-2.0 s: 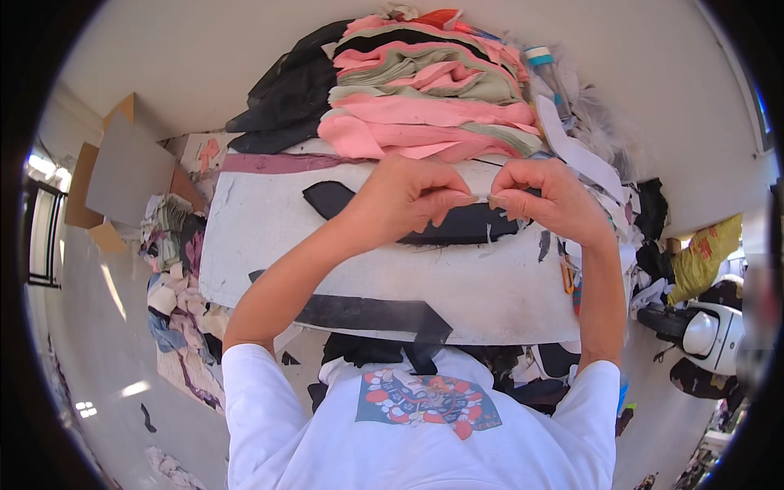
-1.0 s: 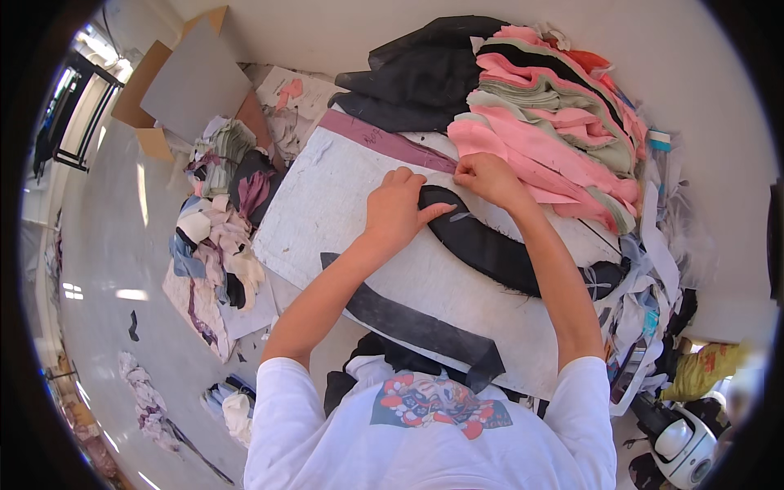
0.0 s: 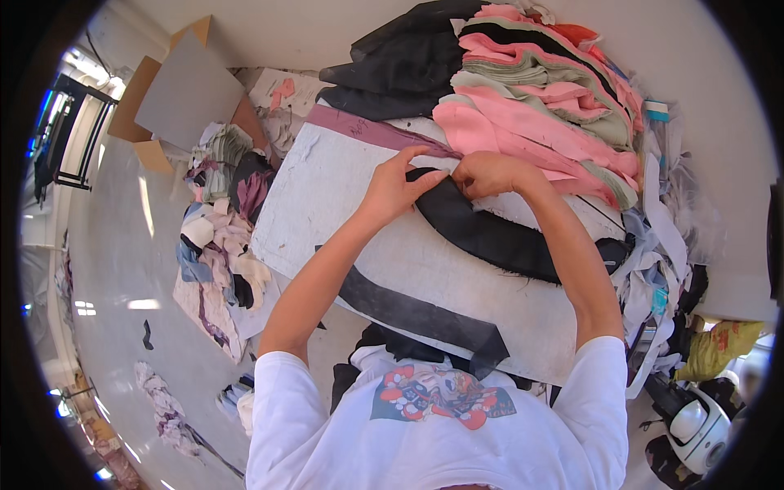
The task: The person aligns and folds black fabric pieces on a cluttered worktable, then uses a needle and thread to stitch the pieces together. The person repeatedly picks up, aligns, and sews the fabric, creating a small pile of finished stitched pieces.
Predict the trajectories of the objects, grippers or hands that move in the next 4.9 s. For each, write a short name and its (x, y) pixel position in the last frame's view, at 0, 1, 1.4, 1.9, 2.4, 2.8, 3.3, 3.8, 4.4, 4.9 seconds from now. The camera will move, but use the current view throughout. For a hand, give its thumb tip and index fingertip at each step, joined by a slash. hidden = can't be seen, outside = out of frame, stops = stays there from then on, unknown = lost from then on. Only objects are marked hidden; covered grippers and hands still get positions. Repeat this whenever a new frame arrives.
thin grey tie strip: (455, 207) (452, 217) (445, 235) (461, 210) (460, 201) (466, 209) (461, 208) (468, 215) (462, 205) (458, 211)
left hand: (439, 177)/(426, 158) (448, 224)/(450, 234) (458, 230)/(464, 216) (432, 193)/(435, 189) (447, 194)/(447, 193) (461, 218)/(464, 204) (459, 216)/(460, 211) (457, 224)/(461, 221) (447, 220)/(453, 208) (455, 223)/(448, 224)
right hand: (468, 198)/(464, 193) (496, 192)/(509, 192) (459, 240)/(466, 238) (480, 226)/(489, 222) (469, 208)/(478, 206) (476, 215)/(486, 210) (473, 205)/(459, 195) (476, 195)/(459, 183) (481, 190)/(479, 185) (491, 193)/(486, 188)

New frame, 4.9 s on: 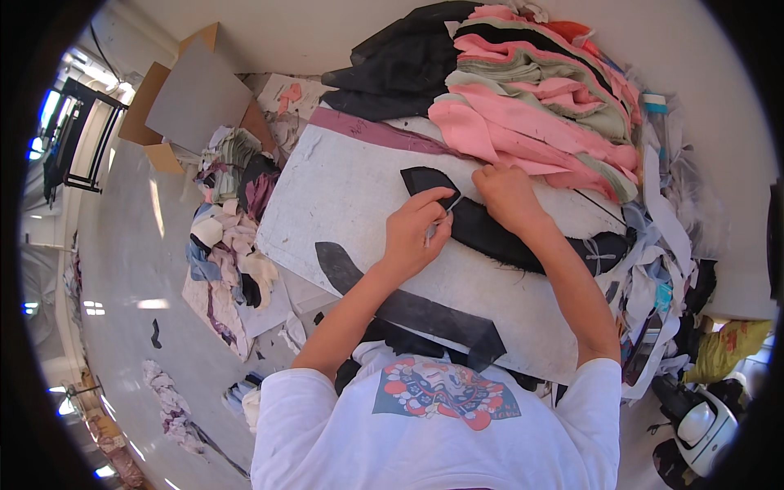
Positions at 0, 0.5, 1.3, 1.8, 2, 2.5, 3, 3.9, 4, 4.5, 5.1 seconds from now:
stack of black fabric pieces: (502, 243) (502, 243) (502, 243) (502, 243) (502, 243) (502, 243) (523, 241) (531, 244) stops
left hand: (451, 217)/(443, 219) (455, 207)/(455, 202) (443, 210)/(440, 200) (443, 201)/(448, 194) (442, 200)/(444, 195) (433, 210)/(436, 205) (434, 208)/(446, 185) (404, 190)/(414, 164) (401, 187)/(411, 163) (384, 168)/(391, 151) (620, 302)/(654, 247)
right hand: (488, 189)/(483, 185) (472, 213)/(475, 209) (476, 219)/(474, 214) (462, 199)/(456, 189) (459, 197)/(452, 189) (465, 193)/(459, 189) (459, 238)/(454, 215) (584, 328)/(594, 322) (604, 332)/(610, 329) (652, 298)/(658, 293) (664, 313)/(671, 313)

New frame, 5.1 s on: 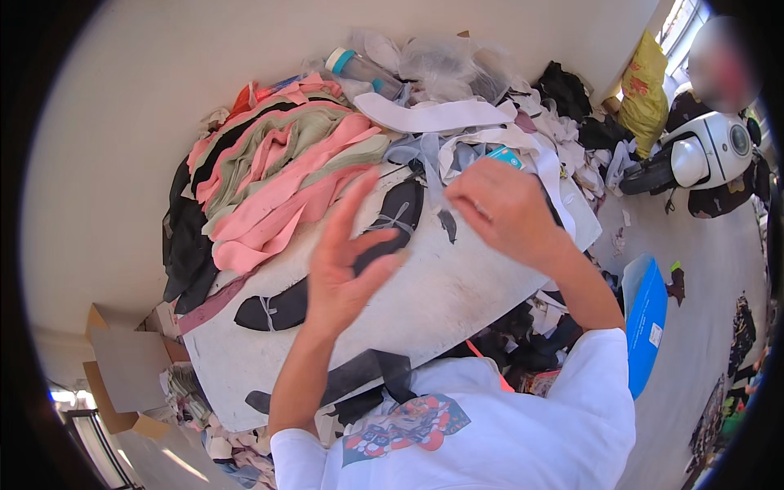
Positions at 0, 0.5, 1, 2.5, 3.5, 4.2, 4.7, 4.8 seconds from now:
stack of black fabric pieces: (306, 292) (306, 292) (306, 292) (338, 273) (295, 295) stops
thin grey tie strip: hidden hidden hidden (412, 181) (401, 280) (391, 288) (326, 215) (336, 221)
left hand: (389, 256)/(362, 190) (411, 279)/(403, 245) (382, 300)/(387, 309) (397, 239)/(388, 213) (327, 240)/(322, 240) (314, 225)/(309, 235) (328, 216)/(334, 225) (338, 225)/(342, 232)
right hand: (463, 198)/(466, 190) (461, 247)/(462, 240) (474, 264)/(475, 247) (410, 191)/(415, 190) (400, 288)/(412, 286) (391, 296)/(408, 295) (389, 299)/(405, 298) (384, 295)/(400, 294)

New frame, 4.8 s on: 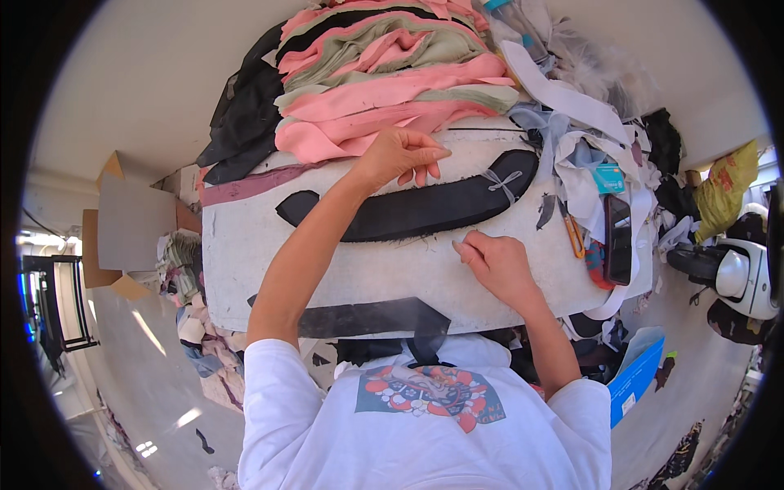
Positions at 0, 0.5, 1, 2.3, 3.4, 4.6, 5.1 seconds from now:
thin grey tie strip: (441, 149) (447, 178) (433, 222) (450, 211) (441, 223) (439, 211) (438, 212)
left hand: (442, 155)/(441, 164) (444, 206)/(442, 215) (438, 208)/(438, 210) (446, 198)/(437, 211) (433, 219)/(433, 214) (412, 220)/(418, 213) (387, 233)/(389, 191)
right hand: (456, 247)/(471, 253) (438, 181)/(451, 184) (440, 228)/(448, 230) (461, 240)/(466, 241) (457, 237)/(463, 237) (469, 212)/(469, 210) (452, 229)/(446, 190)

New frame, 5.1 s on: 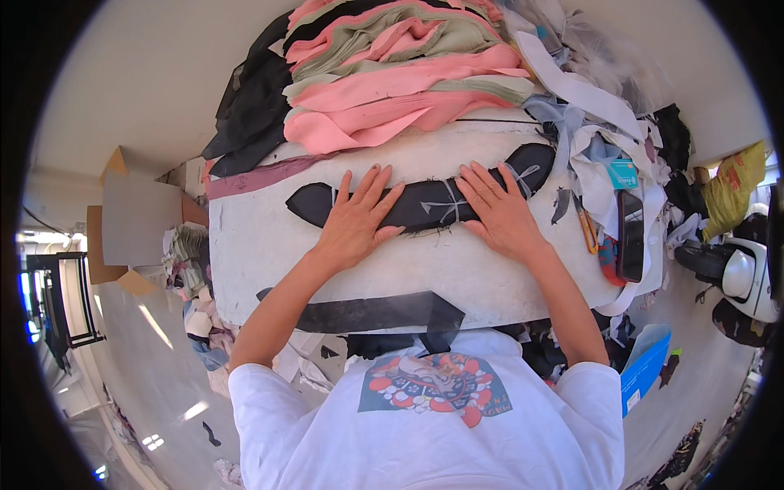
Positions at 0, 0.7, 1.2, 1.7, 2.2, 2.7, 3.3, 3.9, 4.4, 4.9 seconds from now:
stack of black fabric pieces: (424, 205) (426, 214) (406, 238) (336, 281) (281, 395) (351, 440) (362, 447) (368, 486) outside outside
thin grey tie strip: (333, 196) (332, 227) (328, 278) (270, 360) (287, 456) (380, 473) (389, 478) outside outside outside
thin grey tie strip: (451, 205) (451, 218) (450, 239) (379, 271) (289, 383) (347, 436) (355, 443) (359, 485) outside outside
left hand: (399, 226)/(400, 183) (340, 236)/(332, 200) (310, 265)/(299, 243) (257, 348)/(236, 331) (294, 446)/(277, 443) (401, 449)/(397, 451) (416, 450)/(411, 452) outside (472, 475)/(473, 479) (492, 471)/(493, 472)
right hand: (465, 222)/(459, 182) (523, 203)/(513, 171) (541, 197)/(536, 173) (482, 174)/(471, 151) (305, 262)/(259, 261) (305, 407)/(289, 414) (311, 425)/(299, 433) (308, 462)/(298, 475) outside outside

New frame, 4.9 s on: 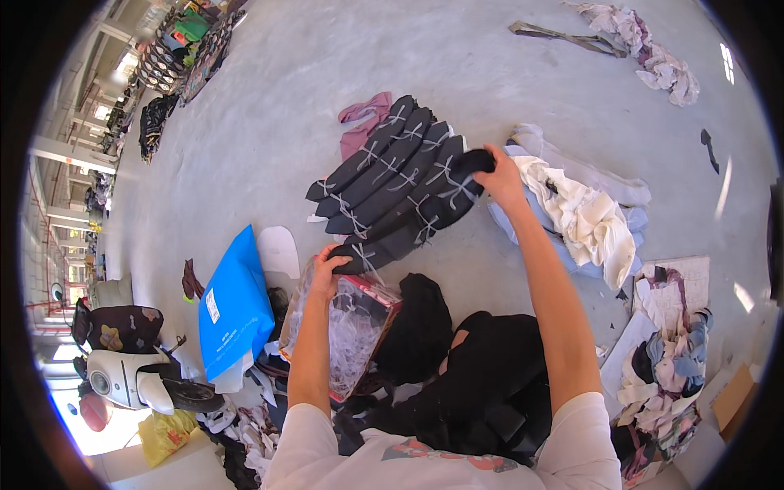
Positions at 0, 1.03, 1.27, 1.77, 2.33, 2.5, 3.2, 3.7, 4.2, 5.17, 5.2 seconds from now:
thin grey tie strip: (364, 257) (382, 251) (382, 251) hidden hidden hidden hidden hidden hidden hidden hidden
thin grey tie strip: (426, 224) (424, 205) (424, 205) hidden hidden hidden hidden hidden hidden hidden hidden
bunch of black fabric scraps: (496, 423) (496, 423) (496, 423) (481, 454) (453, 476) (446, 470) outside outside (430, 484) hidden hidden
left hand: (345, 259)/(342, 247) (461, 220)/(463, 201) (526, 393)/(547, 377) (480, 470)/(497, 471) outside outside outside outside outside outside outside
right hand: (472, 173)/(483, 146) (604, 355)/(605, 345) (543, 454)/(564, 436) outside/(502, 486) outside outside outside outside outside outside outside

